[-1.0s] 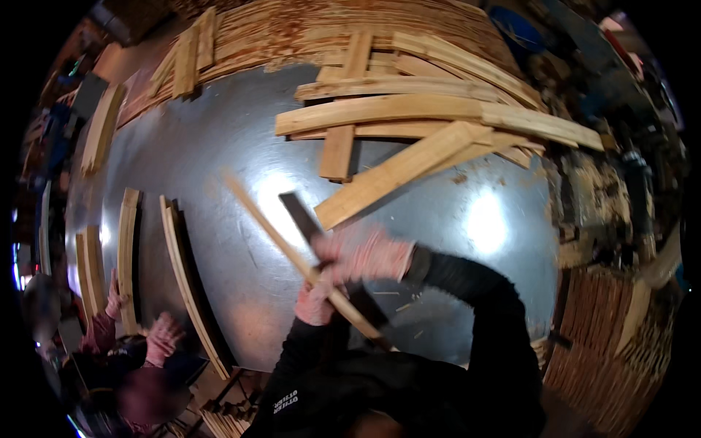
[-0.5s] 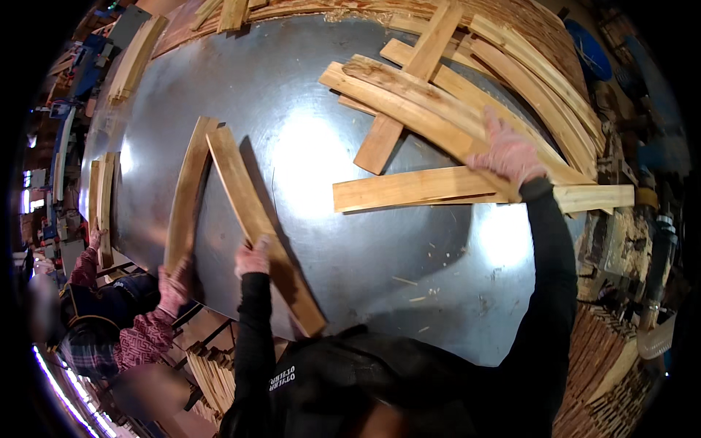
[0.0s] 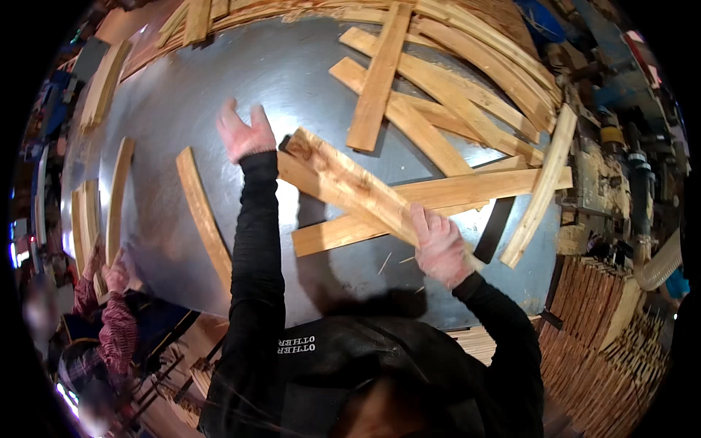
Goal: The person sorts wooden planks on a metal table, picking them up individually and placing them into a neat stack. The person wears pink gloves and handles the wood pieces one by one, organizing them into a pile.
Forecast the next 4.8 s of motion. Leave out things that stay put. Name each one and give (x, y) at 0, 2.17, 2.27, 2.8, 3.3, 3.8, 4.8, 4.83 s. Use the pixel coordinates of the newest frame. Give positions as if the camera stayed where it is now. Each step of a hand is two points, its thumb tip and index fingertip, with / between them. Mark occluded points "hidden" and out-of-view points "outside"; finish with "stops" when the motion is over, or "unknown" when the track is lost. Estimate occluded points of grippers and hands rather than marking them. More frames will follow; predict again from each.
bunch of knotty wooden planks: (367, 194) (211, 238) (208, 237) (199, 216) (179, 243) stops
bunch of wooden planks: hidden (233, 233) (226, 230) (208, 219) (191, 244) (191, 244) hidden hidden
flat wooden plank: (438, 197) (438, 197) (438, 197) (438, 197) (387, 200) (327, 204) (241, 206) (223, 209)
pair of wooden planks: (411, 123) (411, 123) (411, 123) (411, 123) (268, 148) (381, 156) hidden hidden
left hand: (262, 107)/(237, 98) (241, 275)/(248, 263) (232, 271)/(234, 262) (226, 282)/(199, 265) (333, 254)/(295, 209) (329, 224)/(327, 222) (239, 228)/(227, 226) (229, 232)/(214, 231)
right hand: (423, 246)/(420, 206) (258, 247)/(250, 250) (244, 246)/(251, 243) (316, 255)/(297, 212) (274, 220)/(286, 156) (364, 177)/(401, 139) (391, 158)/(388, 148) (400, 150)/(401, 137)

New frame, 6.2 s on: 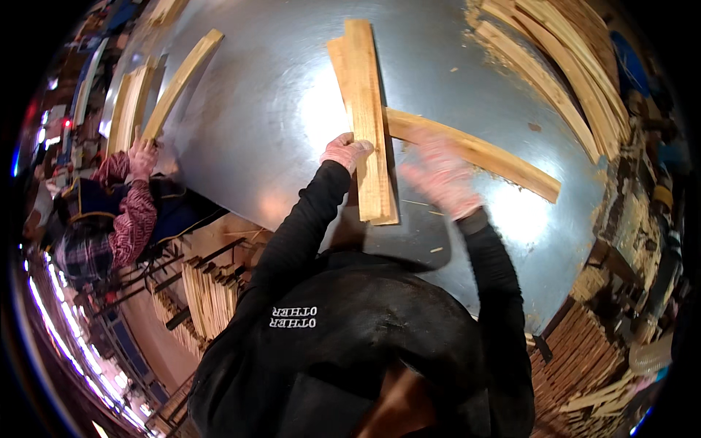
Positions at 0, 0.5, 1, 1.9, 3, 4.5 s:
orange-toned wooden plank: (473, 150) (466, 154) (418, 101) (371, 87) hidden hidden
light wooden plank: (367, 120) (252, 97) (269, 85) (269, 85) hidden hidden
pale wooden plank: (353, 120) (353, 120) (373, 79) (369, 122) (274, 150) (216, 145)
bunch of reddish wooden planks: hidden hidden hidden (520, 91) (305, 190) (305, 190)
left hand: (363, 141)/(359, 140) (275, 130)/(248, 115) (386, 144)/(377, 126) (381, 156)/(381, 154) (292, 165)/(301, 159) (272, 153)/(286, 147)
right hand: (402, 172)/(416, 130) (470, 178)/(491, 143) (411, 97)/(416, 107) (563, 59)/(567, 71) (300, 201)/(318, 173) (391, 202)/(402, 181)

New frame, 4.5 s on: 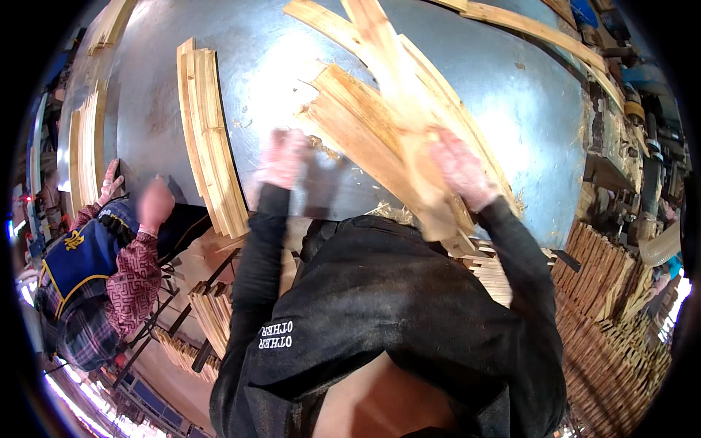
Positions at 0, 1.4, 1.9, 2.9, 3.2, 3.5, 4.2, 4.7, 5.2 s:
bunch of reddish wooden planks: (367, 142) (255, 137) (194, 118) hidden hidden hidden hidden hidden hidden
reddish wooden plank: hidden (368, 105) (333, 142) (314, 122) (316, 120) (302, 122) (286, 133) (291, 144) (272, 131)
pale knotty wooden plank: hidden hidden hidden (434, 103) (410, 100) (308, 137) (289, 143) (299, 151) (269, 128)
pair of pale curved planks: hidden hidden hidden hidden hidden (451, 113) (410, 64) (383, 110) (378, 95)
left hand: (279, 133)/(289, 125) (267, 129)/(259, 130) (217, 149)/(180, 144) (310, 117)/(305, 113) (313, 113)/(307, 110) (321, 134)/(311, 126) (291, 144)/(290, 139) (290, 141)/(295, 139) (289, 130)/(266, 134)
right hand: (430, 148)/(431, 128) (394, 165)/(409, 122) (374, 196)/(387, 142) (473, 167)/(487, 128) (419, 132)/(410, 112) (378, 126)/(384, 85) (416, 102)/(428, 53) (425, 171)/(434, 113) (349, 61)/(351, 51)

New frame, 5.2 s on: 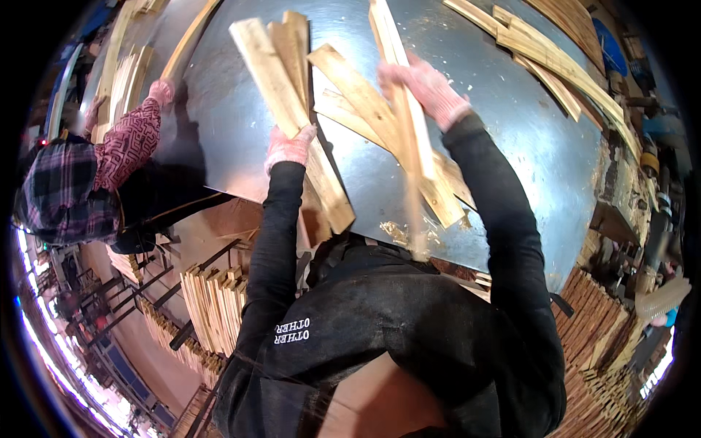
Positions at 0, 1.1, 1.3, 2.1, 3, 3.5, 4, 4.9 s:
reddish wooden plank: (296, 126) (243, 127) (253, 129) (235, 6) hidden hidden hidden hidden
pale knotty wooden plank: (294, 123) (232, 120) (242, 124) (225, 5) hidden hidden hidden hidden
pair of pale curved planks: (403, 109) (399, 124) (331, 111) (285, 88) (285, 88) hidden hidden hidden
knotty wooden plank: hidden (471, 10) (471, 10) (471, 10) (423, 86) (428, 99) (297, 89) (322, 66)
pair of light wooden planks: hidden hidden hidden (546, 75) (518, 94) (432, 122) (301, 99) hidden
left hand: (312, 129)/(289, 128) (251, 154)/(217, 136) (255, 151)/(235, 150) (432, 115)/(421, 83) (390, 50)/(437, 68) (416, 99)/(421, 102) (295, 103)/(276, 89) outside
right hand: (382, 72)/(386, 64) (405, 153)/(414, 128) (327, 119)/(336, 108) (544, 110)/(568, 81) (515, 125)/(515, 104) (440, 122)/(455, 97) (516, 61)/(512, 51) (534, 90)/(543, 63)

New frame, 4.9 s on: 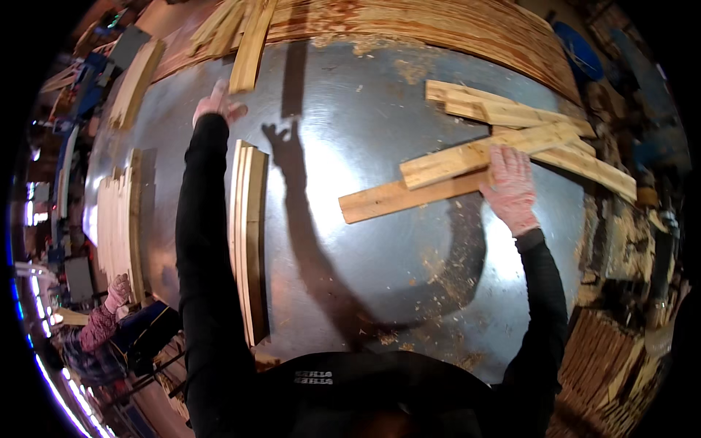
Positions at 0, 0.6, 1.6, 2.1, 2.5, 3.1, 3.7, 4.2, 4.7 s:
knotty wooden plank: (248, 241) (248, 241) (248, 241) (252, 224) (236, 253) (235, 243) (234, 235) stops
yellowish wooden plank: (487, 152) (516, 151) (349, 226) (312, 256) (252, 254) hidden hidden hidden hidden
brown wooden plank: (422, 193) (422, 193) (453, 169) (320, 253) (263, 257) hidden hidden hidden hidden
thin curved wooden plank: hidden hidden hidden hidden hidden (433, 223) (423, 322) (570, 274) (310, 250)
bunch of yellowish wooden planks: hidden hidden hidden hidden (472, 106) (536, 129) (497, 221) (415, 307) (415, 307)
left hand: (252, 98)/(241, 93) (407, 220)/(393, 173) (340, 261)/(360, 250) (260, 277)/(244, 268) (251, 287)/(226, 270) (495, 127)/(501, 75) (430, 280)/(418, 219) (327, 289)/(334, 290) (317, 321)/(319, 303)
right hand: (488, 187)/(496, 148) (498, 181)/(498, 134) (445, 177)/(450, 167) (314, 259)/(354, 234) (293, 276)/(292, 240) (463, 274)/(465, 264) (498, 328)/(496, 313) (569, 378)/(582, 356) (346, 301)/(380, 273)

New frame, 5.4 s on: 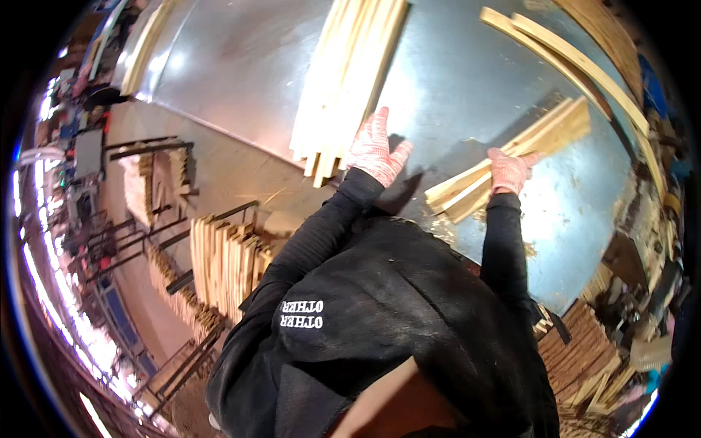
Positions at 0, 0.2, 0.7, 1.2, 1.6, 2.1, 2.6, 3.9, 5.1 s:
bunch of yellowish wooden planks: (509, 157) (487, 144) (411, 92) (380, 64) (380, 64) (380, 64) (380, 64) hidden hidden
curved wooden plank: hidden hidden hidden (447, 97) outside (274, 47) (280, 64) (286, 54) (250, 40)
pair of curved wooden planks: (559, 57) (559, 57) (559, 57) (559, 57) outside (441, 2) (476, 35) (324, 25) hidden
left hand: (404, 143)/(372, 110) (453, 180)/(450, 170) (399, 152)/(371, 122) (421, 94)/(442, 61) (288, 30)/(281, 11) (267, 69)/(248, 61) (464, 93)/(459, 93) (290, 107)/(262, 94) (393, 126)/(402, 102)
right hand: (491, 150)/(533, 152) (479, 152)/(487, 134) (412, 100)/(418, 98) (467, 116)/(459, 103) (515, 32)/outside (503, 63)/(509, 24) (506, 80)/(504, 73) (373, 50)/(386, 42) (436, 1)/outside

